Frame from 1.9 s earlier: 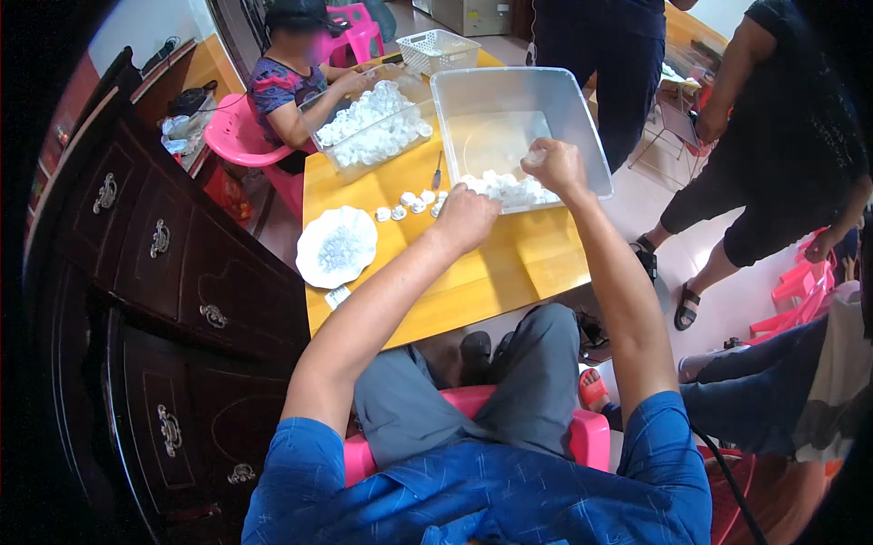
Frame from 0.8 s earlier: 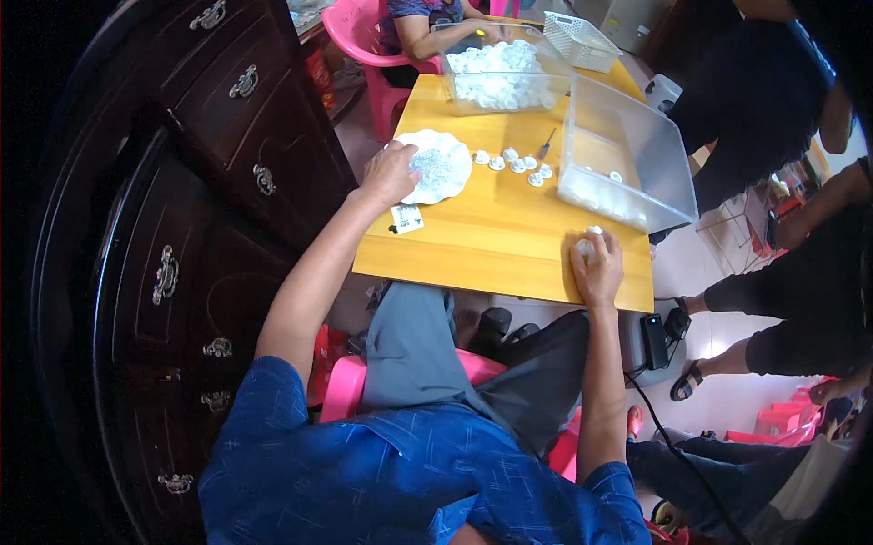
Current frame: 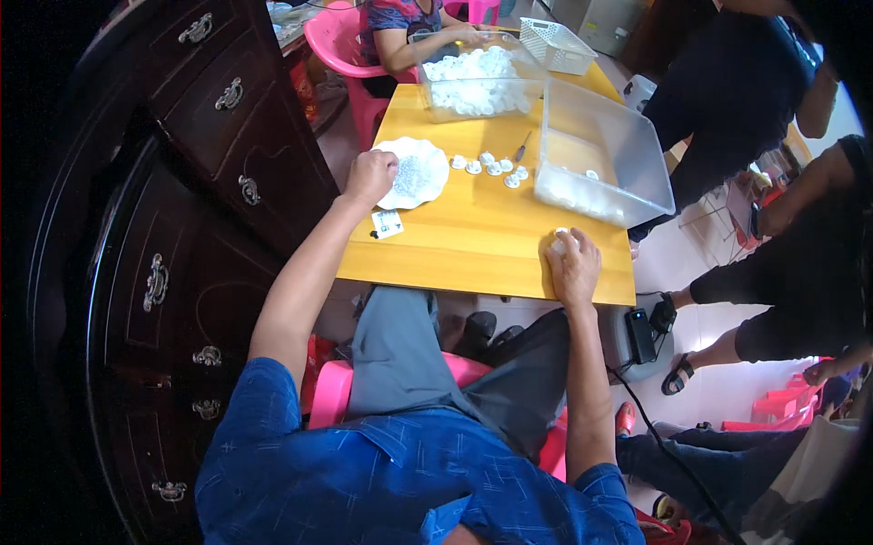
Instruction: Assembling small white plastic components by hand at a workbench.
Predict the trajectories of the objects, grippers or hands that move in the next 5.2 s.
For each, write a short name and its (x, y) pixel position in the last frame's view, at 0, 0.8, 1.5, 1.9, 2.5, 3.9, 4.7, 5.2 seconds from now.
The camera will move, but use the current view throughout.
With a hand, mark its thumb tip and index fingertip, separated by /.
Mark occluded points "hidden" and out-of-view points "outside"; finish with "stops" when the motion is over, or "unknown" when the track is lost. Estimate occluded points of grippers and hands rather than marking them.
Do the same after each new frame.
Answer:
pinch of tiny metal pieces: (393, 166) (492, 190) hidden hidden (503, 214) stops
round white plastic cap: hidden hidden hidden (578, 273) (581, 271) (536, 290) stops
left hand: (394, 168)/(396, 165) (491, 203)/(492, 199) (502, 213)/(504, 206) (510, 221)/(508, 220) (509, 235)/(508, 230) (535, 280)/(538, 278) (536, 281)/(542, 280) (540, 287)/(546, 286)
right hand: (552, 252)/(563, 235) (550, 250)/(561, 229) (593, 251)/(599, 234) (609, 266)/(613, 252) (580, 275)/(589, 265) (540, 301)/(540, 277) stops

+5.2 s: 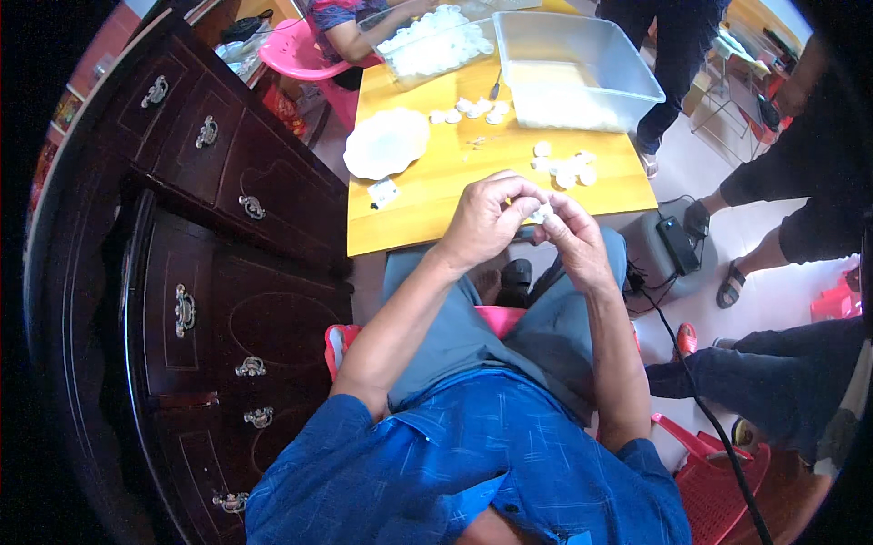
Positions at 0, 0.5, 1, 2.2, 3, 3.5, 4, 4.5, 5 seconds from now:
round white plastic cap: (540, 211) (534, 208) (544, 201) (549, 208) (518, 163) (488, 144) (482, 130) stops
left hand: (533, 202)/(540, 200) (526, 197)/(525, 198) (526, 180)/(535, 173) (538, 195)/(541, 184) (529, 211)/(531, 173) (516, 209)/(498, 140) (512, 191)/(493, 135) (506, 171)/(502, 127) (493, 168)/(489, 148)
right hand: (547, 216)/(536, 197) (540, 210)/(527, 199) (559, 205)/(538, 194) (569, 207)/(539, 186) (531, 158)/(504, 146) (505, 139)/(475, 130) (501, 126)/(467, 119) stops

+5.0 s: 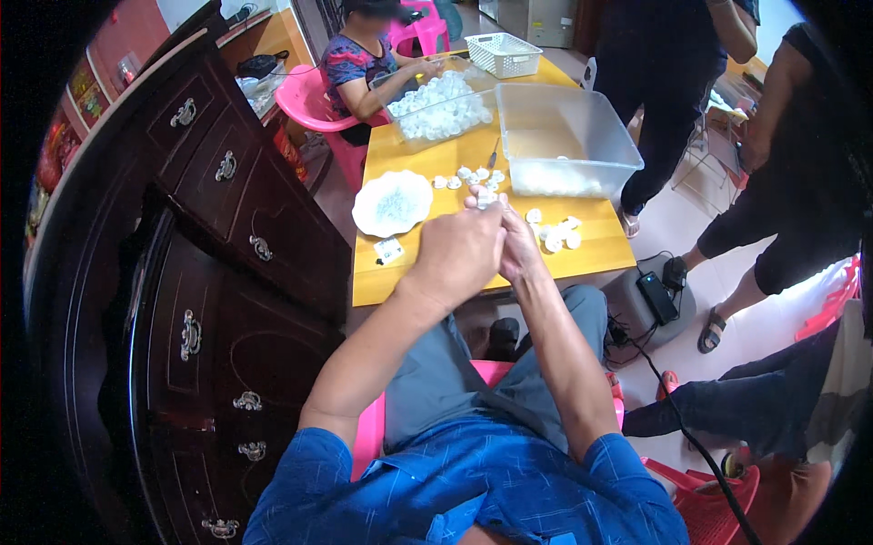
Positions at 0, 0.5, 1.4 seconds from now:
round white plastic cap: (487, 198) (481, 174) (480, 181)
left hand: (497, 234)/(494, 216) (493, 199)/(485, 188) (495, 211)/(494, 185)
right hand: (503, 195)/(474, 189) (494, 180)/(472, 170) (498, 181)/(475, 171)

